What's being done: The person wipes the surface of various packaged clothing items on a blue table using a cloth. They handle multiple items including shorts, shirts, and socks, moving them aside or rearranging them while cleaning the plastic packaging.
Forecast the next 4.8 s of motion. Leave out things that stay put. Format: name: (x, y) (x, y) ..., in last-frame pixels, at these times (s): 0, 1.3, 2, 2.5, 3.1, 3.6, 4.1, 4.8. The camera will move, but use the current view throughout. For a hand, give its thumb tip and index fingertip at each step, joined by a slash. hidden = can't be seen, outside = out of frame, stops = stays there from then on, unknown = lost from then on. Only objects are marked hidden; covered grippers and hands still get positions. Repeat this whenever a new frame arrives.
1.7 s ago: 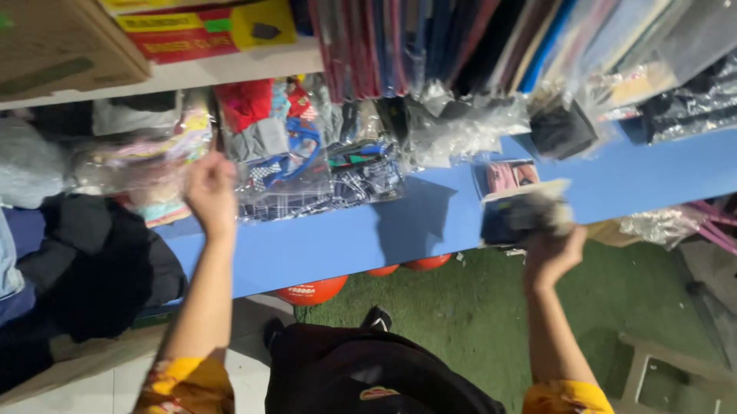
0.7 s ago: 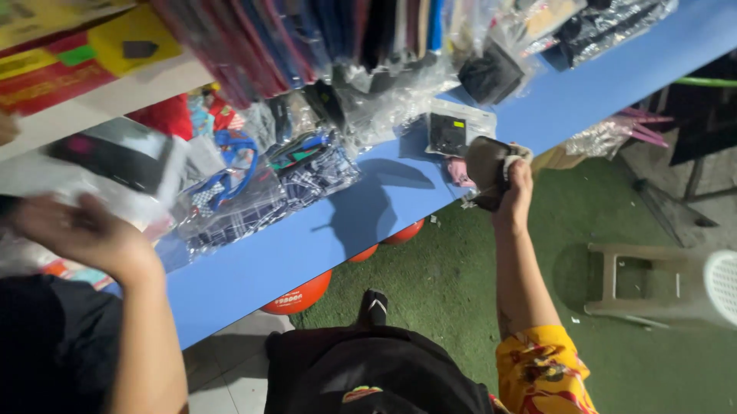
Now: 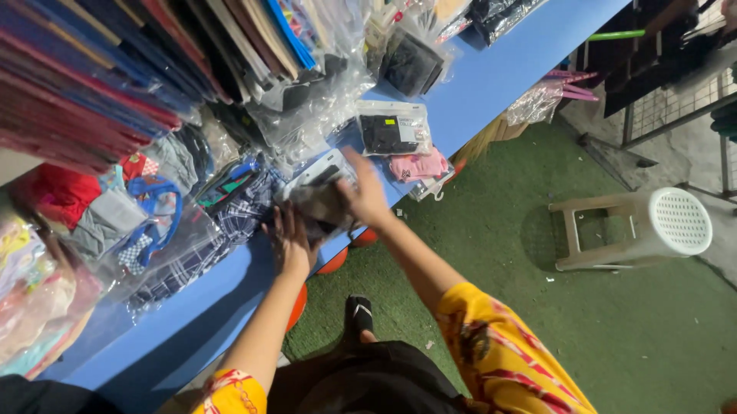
beige wiping cloth: (326, 205) (303, 194) (324, 217) (343, 237) (364, 195) (299, 232) (354, 173) (447, 151)
packaged black shorts with pink sticker: (320, 190) (337, 193) (343, 201) (341, 204) (333, 205) (338, 210) (333, 217) (416, 112)
left hand: (318, 236)/(298, 208) (329, 251)/(277, 212) (331, 255)/(304, 210) (326, 263)/(305, 204) (342, 246)/(324, 214) (306, 243)/(322, 236) (298, 235)/(322, 230) (235, 219)/(233, 207)
right hand: (337, 183)/(344, 154) (301, 224)/(282, 205) (323, 244)/(308, 232) (354, 262)/(331, 253) (374, 208)/(362, 193) (313, 251)/(298, 224) (366, 186)/(354, 163) (444, 122)/(448, 117)

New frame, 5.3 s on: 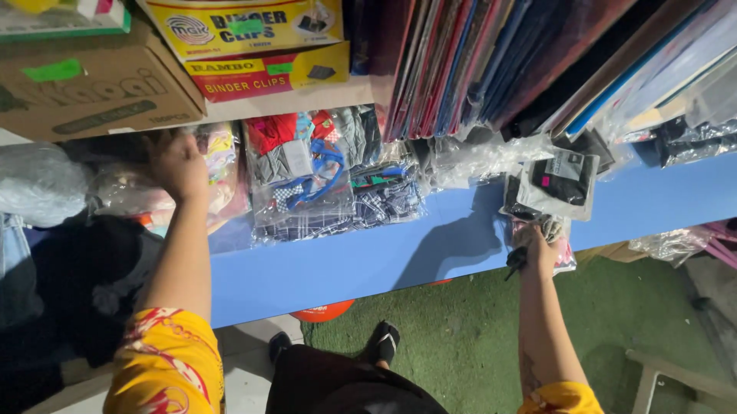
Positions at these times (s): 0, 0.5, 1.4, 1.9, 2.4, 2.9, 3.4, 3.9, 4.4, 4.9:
beige wiping cloth: (539, 236) (392, 253) (399, 238) (469, 232) (506, 297) (545, 318) (409, 232) (447, 220) (484, 278) (454, 353)
black garment in clear bag with green sticker: (161, 140) (336, 197) (442, 253) (438, 256) (438, 256) (448, 237) (443, 245) (445, 261) (445, 261) (466, 266)
left hand: (193, 142)/(186, 126) (367, 257)/(373, 231) (410, 271)/(409, 240) (425, 277)/(406, 231) (401, 305)/(425, 250) (413, 225)/(418, 228) (404, 275)/(397, 244) (411, 276)/(394, 242) (391, 259)/(375, 235) (425, 295)/(424, 283)
right hand: (537, 223)/(542, 218) (406, 261)/(391, 229) (401, 267)/(400, 235) (473, 252)/(474, 224) (516, 314)/(517, 292) (584, 320)/(581, 307) (395, 269)/(395, 244) (460, 241)/(454, 224) (477, 299)/(493, 283) (454, 310)/(446, 294)

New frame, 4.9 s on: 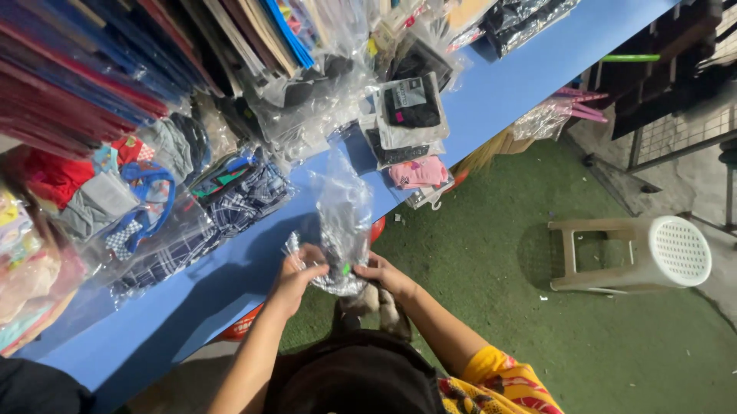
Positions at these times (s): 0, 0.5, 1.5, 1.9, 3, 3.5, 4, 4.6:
beige wiping cloth: (374, 305) (411, 202) (405, 219) (387, 240) (268, 190) (354, 169) (313, 265) (304, 207)
black garment in clear bag with green sticker: (342, 224) (416, 113) (401, 100) stops
black socks in clear bag: hidden hidden outside outside (315, 212) (304, 225) (292, 211) (294, 215)
left hand: (325, 268)/(320, 257) (310, 228)/(298, 203) outside outside (283, 254)/(260, 227) (281, 248)/(249, 226) (292, 231)/(293, 210) (291, 278)/(276, 245)
right hand: (356, 268)/(347, 255) (418, 158)/(422, 149) (412, 182)/(428, 163) (404, 205)/(389, 207) (259, 250)/(245, 219) (351, 189)/(344, 162) (313, 250)/(304, 237) (312, 225)/(299, 206)

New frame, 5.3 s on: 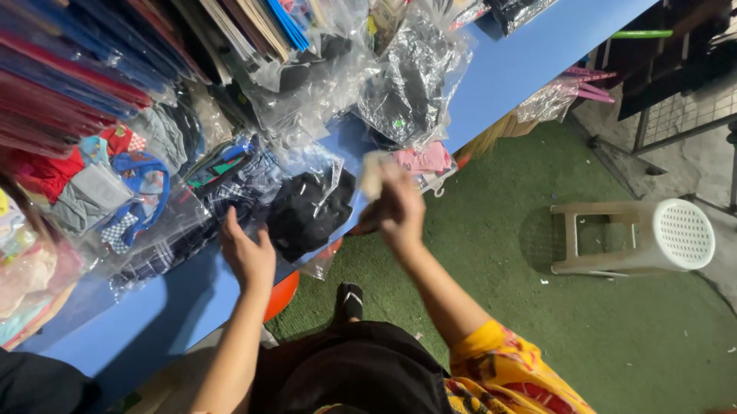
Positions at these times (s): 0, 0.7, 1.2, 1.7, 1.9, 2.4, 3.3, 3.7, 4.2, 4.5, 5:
beige wiping cloth: (375, 184) (322, 161) (324, 243) (361, 286) (374, 280) (436, 153) (414, 225) (339, 257) (365, 224) (259, 234) (329, 169)
black socks in clear bag: (309, 209) (309, 209) (309, 209) (325, 217) (362, 201) (414, 79) (398, 90) stops
black and maroon garments in clear bag: hidden hidden hidden hidden hidden outside outside (269, 220) (300, 217) (306, 220) (306, 220)
left hand: (267, 224)/(248, 212) (308, 253)/(268, 233) (304, 258)/(266, 233) (307, 249)/(290, 242) (338, 249)/(329, 232) (301, 202)/(275, 172) outside (300, 255)/(302, 258) (297, 263)/(284, 242) (297, 265)/(273, 234) (299, 263)/(258, 239)
right hand: (385, 204)/(378, 175) (332, 179)/(321, 159) (328, 267)/(316, 254) (347, 248)/(338, 256) (358, 258)/(354, 244) (417, 123)/(421, 122) (418, 182)/(407, 186) (329, 212)/(311, 221) (358, 213)/(362, 202) (264, 263)/(244, 237) (333, 185)/(324, 164)

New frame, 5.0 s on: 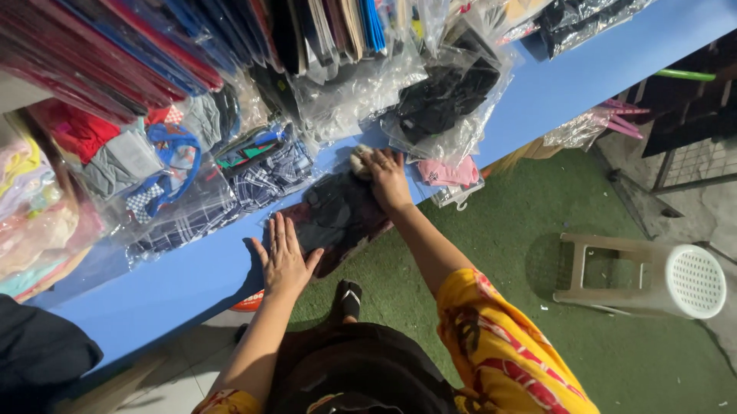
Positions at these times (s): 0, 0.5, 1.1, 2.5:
beige wiping cloth: (364, 161) (309, 234) (430, 204) (399, 167)
left hand: (321, 249)/(284, 219) (322, 260)/(286, 215) (306, 271)/(325, 229) (319, 238)/(293, 210)
right hand: (365, 178)/(360, 155) (321, 260)/(305, 240) (432, 222)/(438, 200) (384, 192)/(376, 168)

